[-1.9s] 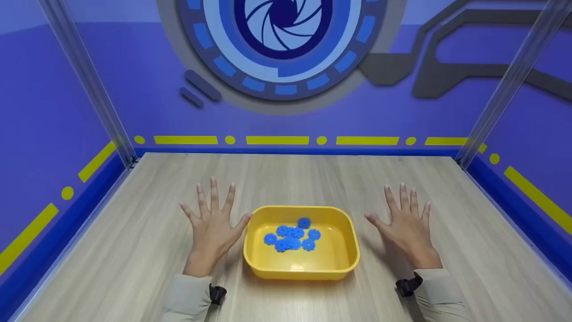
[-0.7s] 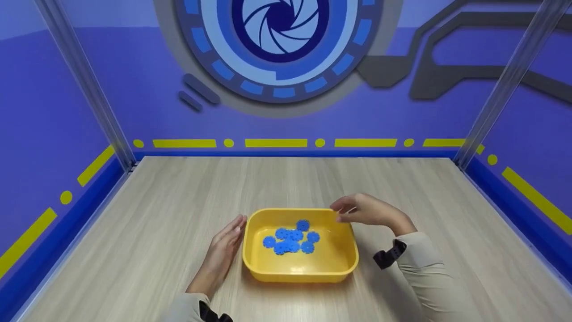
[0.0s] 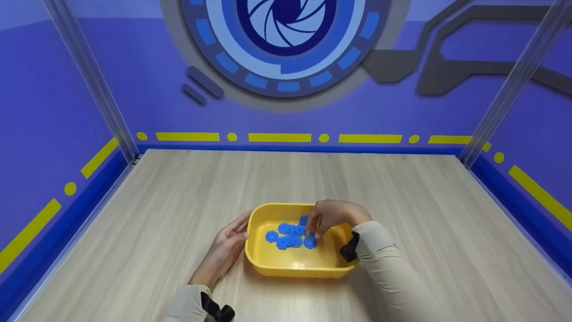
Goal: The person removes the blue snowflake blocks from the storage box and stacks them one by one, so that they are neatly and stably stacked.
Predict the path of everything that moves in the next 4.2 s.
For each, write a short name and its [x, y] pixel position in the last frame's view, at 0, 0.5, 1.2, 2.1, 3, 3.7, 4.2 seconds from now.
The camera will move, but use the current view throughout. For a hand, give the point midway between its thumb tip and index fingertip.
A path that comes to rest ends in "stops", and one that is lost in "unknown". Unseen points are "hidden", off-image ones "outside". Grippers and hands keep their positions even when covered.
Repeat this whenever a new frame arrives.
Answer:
blue snowflake block: [310, 242] [308, 243] [311, 242] [334, 214] [370, 223] [372, 230] [371, 230]
right hand: [316, 237] [313, 245] [315, 241] [339, 215] [377, 223] [377, 229] [374, 213]

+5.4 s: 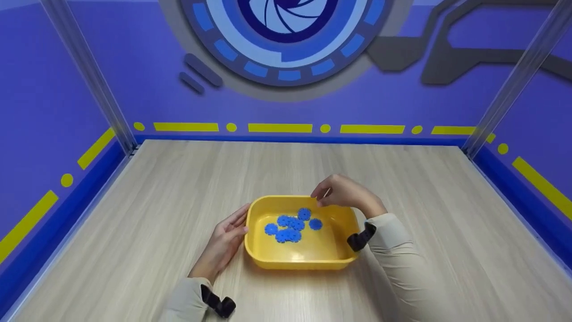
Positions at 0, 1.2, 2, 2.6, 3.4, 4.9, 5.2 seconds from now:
blue snowflake block: [297, 224] [296, 226] [302, 230] [311, 220] [339, 201] [371, 217] [373, 219]
right hand: [318, 205] [302, 229] [306, 230] [314, 217] [343, 201] [378, 216] [380, 219]

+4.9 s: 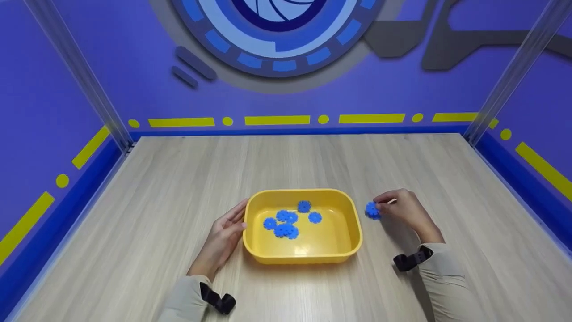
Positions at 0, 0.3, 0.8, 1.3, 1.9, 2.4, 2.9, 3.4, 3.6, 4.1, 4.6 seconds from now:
blue snowflake block: [304, 207] [304, 207] [304, 207] [304, 207] [304, 207] [304, 207] [304, 207] [303, 214] [302, 216] [301, 226] [301, 227]
right hand: [378, 207] [381, 210] [380, 212] [379, 213] [372, 194] [343, 193] [317, 207] [306, 218] [306, 221] [306, 226] [306, 231]

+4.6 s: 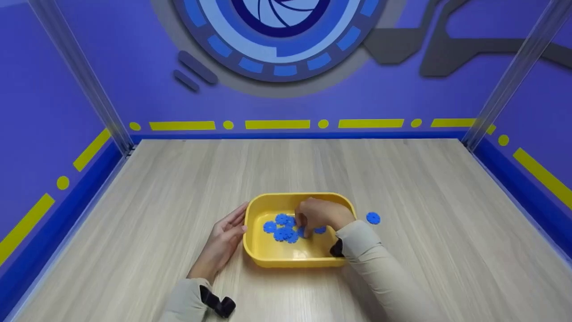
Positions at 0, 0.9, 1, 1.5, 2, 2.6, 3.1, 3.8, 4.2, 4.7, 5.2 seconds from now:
blue snowflake block: [301, 231] [307, 226] [308, 221] [324, 204] [348, 199] [371, 209] [373, 215] stops
right hand: [306, 235] [311, 224] [311, 220] [328, 203] [354, 200] [378, 209] [379, 214] [380, 216] [380, 216] [381, 213] [374, 202]

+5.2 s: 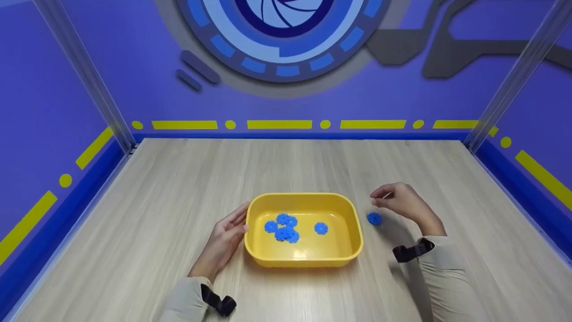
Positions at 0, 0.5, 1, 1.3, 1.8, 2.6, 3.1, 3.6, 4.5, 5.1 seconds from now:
blue snowflake block: [282, 233] [282, 233] [282, 233] [282, 233] [282, 233] [287, 232] [292, 228] [296, 222] [324, 206] [347, 201]
right hand: [376, 203] [358, 195] [322, 203] [309, 215] [292, 230] [295, 234] [296, 228] [301, 220] [328, 205] [353, 200]

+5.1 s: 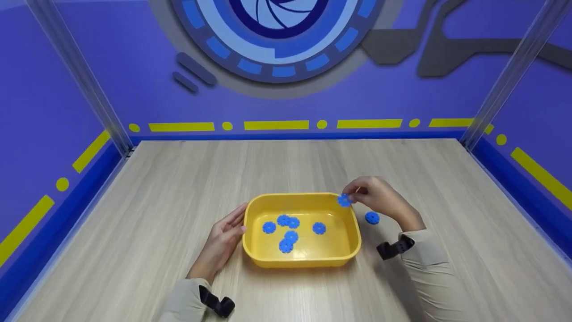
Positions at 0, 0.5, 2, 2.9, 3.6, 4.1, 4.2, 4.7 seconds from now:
blue snowflake block: [344, 200] [358, 203] [372, 215] [372, 216] [372, 217] [372, 217] [372, 217] hidden
right hand: [350, 200] [366, 203] [379, 215] [379, 214] [368, 203] [345, 200] [338, 200] [306, 210]

